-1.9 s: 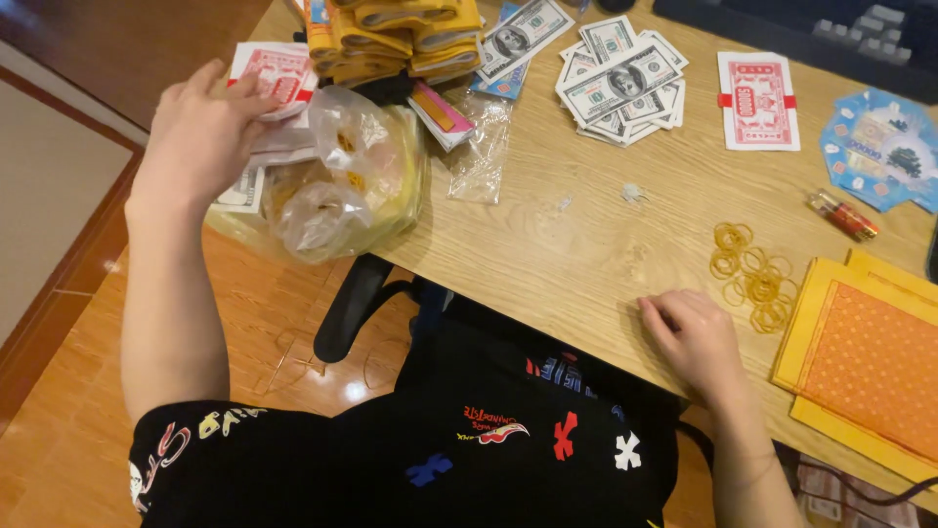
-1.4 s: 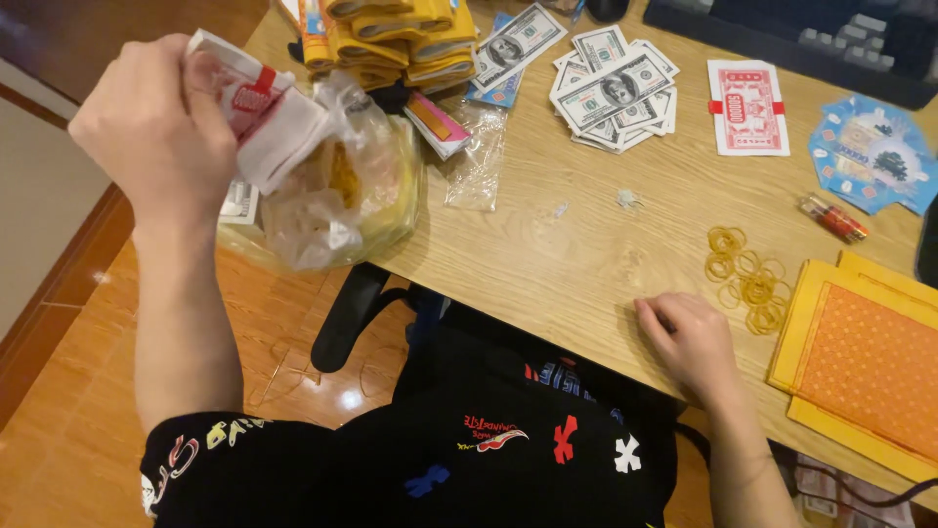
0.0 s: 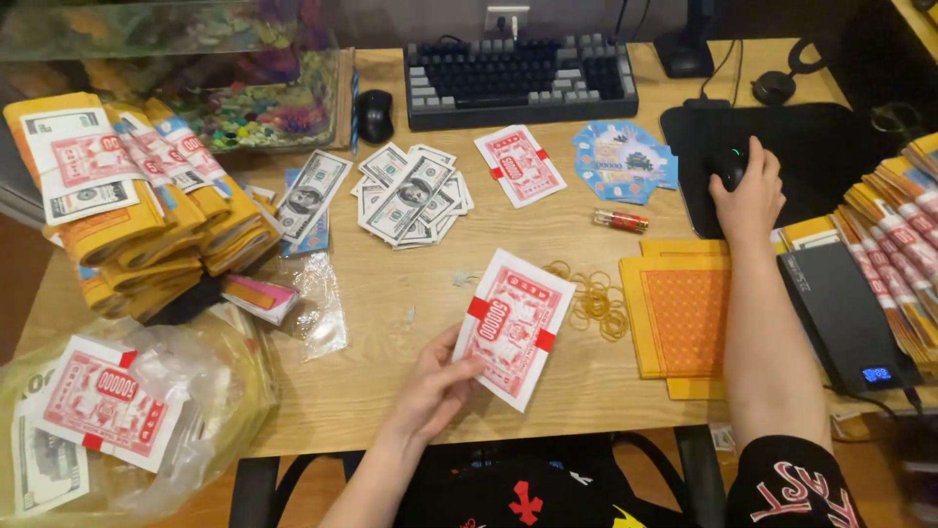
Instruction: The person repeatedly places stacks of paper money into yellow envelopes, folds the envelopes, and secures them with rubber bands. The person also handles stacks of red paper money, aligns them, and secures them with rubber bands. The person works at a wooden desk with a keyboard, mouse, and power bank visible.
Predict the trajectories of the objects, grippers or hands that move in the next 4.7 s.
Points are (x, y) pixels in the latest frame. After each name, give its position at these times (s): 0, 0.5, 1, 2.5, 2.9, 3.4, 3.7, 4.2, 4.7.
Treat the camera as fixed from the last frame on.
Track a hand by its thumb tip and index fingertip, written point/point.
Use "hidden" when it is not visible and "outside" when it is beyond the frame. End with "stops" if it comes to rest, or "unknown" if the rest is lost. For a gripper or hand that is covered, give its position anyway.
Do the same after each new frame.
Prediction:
red and white paper money stack: (513, 329) (485, 346) (470, 354) (524, 346) (530, 353) (526, 359) (527, 343) (512, 304) (508, 318)
red and white paper money stack: (513, 327) (488, 344) (474, 349) (537, 331) (546, 335) (538, 343) (543, 322) (555, 289) (538, 295)
black mouse with green logo: (731, 161) (731, 168) (737, 170) (748, 228) stops
left hand: (484, 366)/(485, 322) (482, 362)/(483, 340) (460, 346)/(463, 339) (506, 330)/(522, 308) (521, 334)/(526, 305) (522, 334)/(522, 315) (527, 342)/(523, 324) (537, 350)/(546, 344) (519, 336)/(508, 298)
right hand: (715, 178)/(755, 139) (721, 181)/(747, 151) (726, 177)/(746, 150) (536, 340)/(545, 278) (543, 368)/(540, 279) (535, 370)/(533, 286) (528, 370)/(539, 284) (554, 334)/(561, 297) (540, 342)/(550, 334)

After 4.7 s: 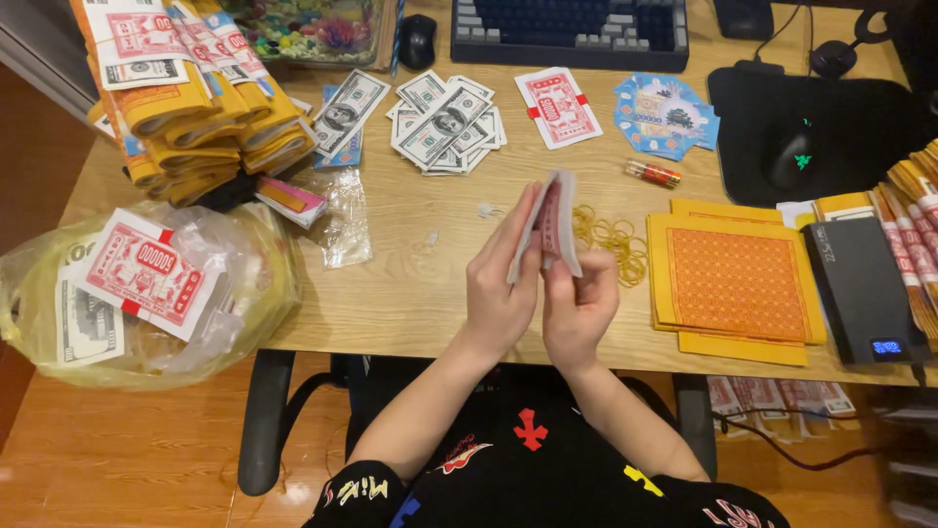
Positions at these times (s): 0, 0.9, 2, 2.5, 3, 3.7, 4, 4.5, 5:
red and white paper money stack: (532, 227) (505, 235) (414, 279) (416, 281) (420, 283) (424, 259) (425, 258) (428, 257) (444, 262)
red and white paper money stack: (560, 223) (646, 235) (533, 288) stops
black mouse with green logo: (791, 153) (791, 153) (797, 118) (775, 129) (786, 133) (764, 120) (761, 117) (762, 132) (762, 132)
left hand: (543, 237)/(538, 193) (473, 239)/(487, 217) (400, 247)/(447, 233) (411, 242)/(455, 224) (410, 244)/(441, 227) (400, 235)/(446, 219) (403, 234)/(441, 217) (402, 238)/(442, 217) (404, 243)/(459, 224)
right hand: (558, 262)/(569, 256) (649, 245)/(684, 219) (773, 123)/(814, 102) (767, 157)/(796, 126) (777, 159)/(810, 132) (766, 157)/(790, 127) (766, 157)/(790, 127) (752, 130)/(762, 115) (648, 170)/(652, 160)

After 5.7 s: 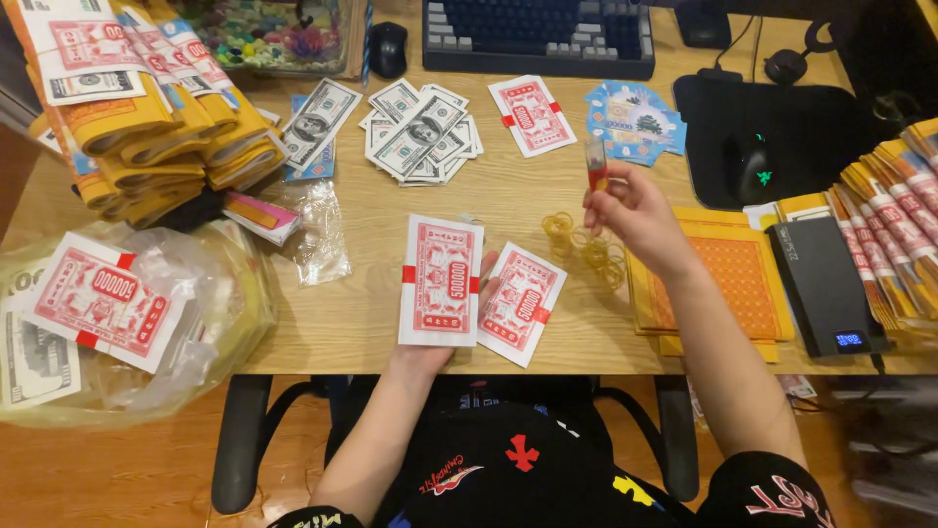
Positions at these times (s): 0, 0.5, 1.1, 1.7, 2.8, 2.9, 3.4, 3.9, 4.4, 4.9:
red and white paper money stack: (441, 280) (464, 265) (479, 274) (463, 280) (482, 283) (481, 292) (483, 283) (498, 282) (493, 275) (484, 261)
red lighter: (596, 167) (591, 184) (489, 298) (471, 276) (487, 294) (489, 305) (489, 318) (505, 298) (489, 310) (482, 285)
left hand: (406, 256)/(461, 237) (427, 239)/(492, 219) (454, 246)/(509, 227) (428, 252)/(472, 216) (438, 257)/(513, 254) (451, 255)/(505, 255) (435, 264)/(490, 241) (485, 258)/(501, 211) (452, 247)/(502, 233) (423, 261)/(478, 211)
right hand: (594, 197)/(593, 170) (583, 209)/(569, 189) (494, 302)/(477, 285) (474, 294)/(473, 270) (490, 311)/(490, 292) (491, 316)/(487, 295) (499, 316)/(496, 311) (508, 305)/(505, 285) (503, 306)/(489, 296) (487, 299)/(486, 283)

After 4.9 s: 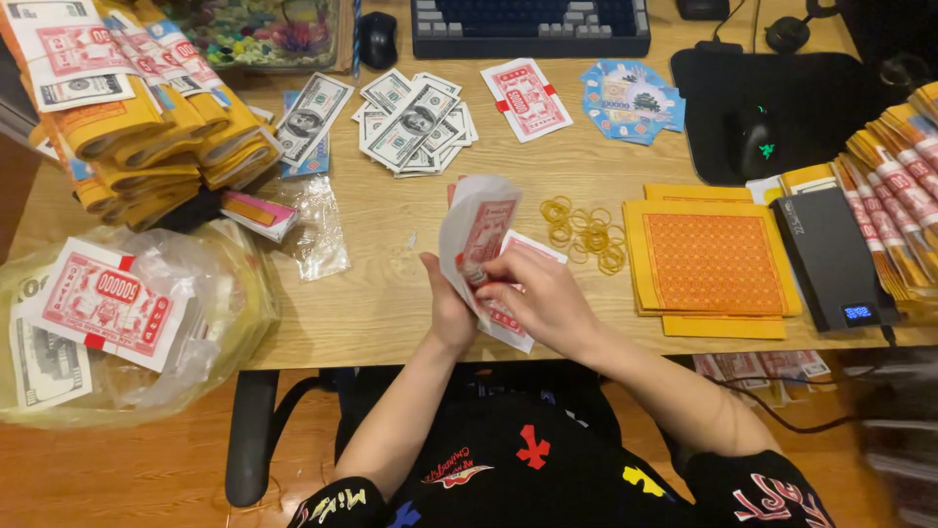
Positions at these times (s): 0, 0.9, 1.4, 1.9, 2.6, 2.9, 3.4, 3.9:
red lighter: (479, 274) (484, 264) (475, 297) (491, 275) (683, 338) (680, 333) (675, 328) (686, 245)
left hand: (417, 252)/(471, 200) (425, 227)/(492, 199) (444, 224)/(508, 236) unknown
right hand: (484, 287)/(483, 272) (487, 281)/(491, 263) (485, 296)/(474, 286) (490, 288)/(491, 269) (492, 258)/(485, 254) (551, 260)/(540, 236) (678, 356)/(684, 337) (680, 266)/(687, 223)

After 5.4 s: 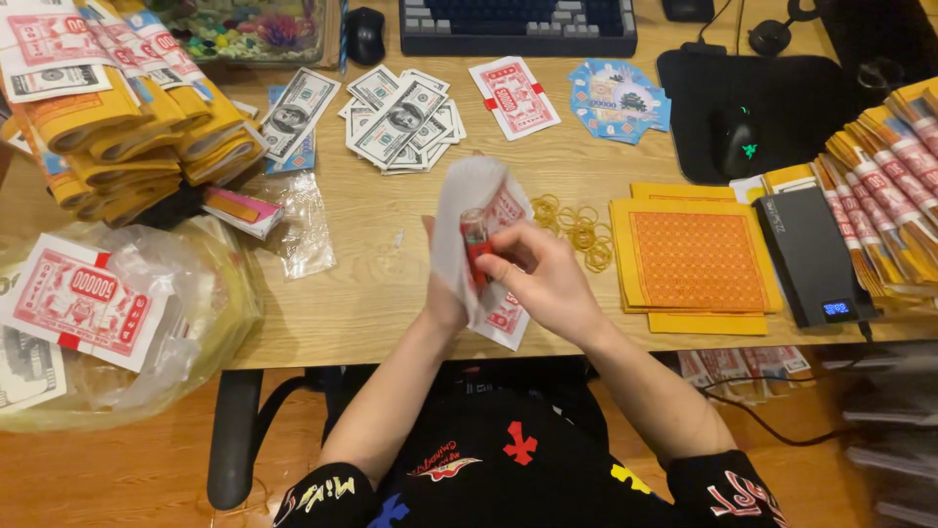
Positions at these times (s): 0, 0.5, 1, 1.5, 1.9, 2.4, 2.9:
red and white paper money stack: (475, 235) (470, 239) (466, 249) (474, 236) (506, 224) (456, 192) (541, 209)
red lighter: (476, 246) (474, 273) (475, 278) (480, 247) (509, 238) (580, 272) hidden
right hand: (479, 265)/(484, 246) (480, 276)/(478, 262) (489, 270)/(474, 268) (470, 269)/(476, 233) (497, 245)/(506, 222) (575, 277)/(583, 250) (543, 234)/(556, 197)

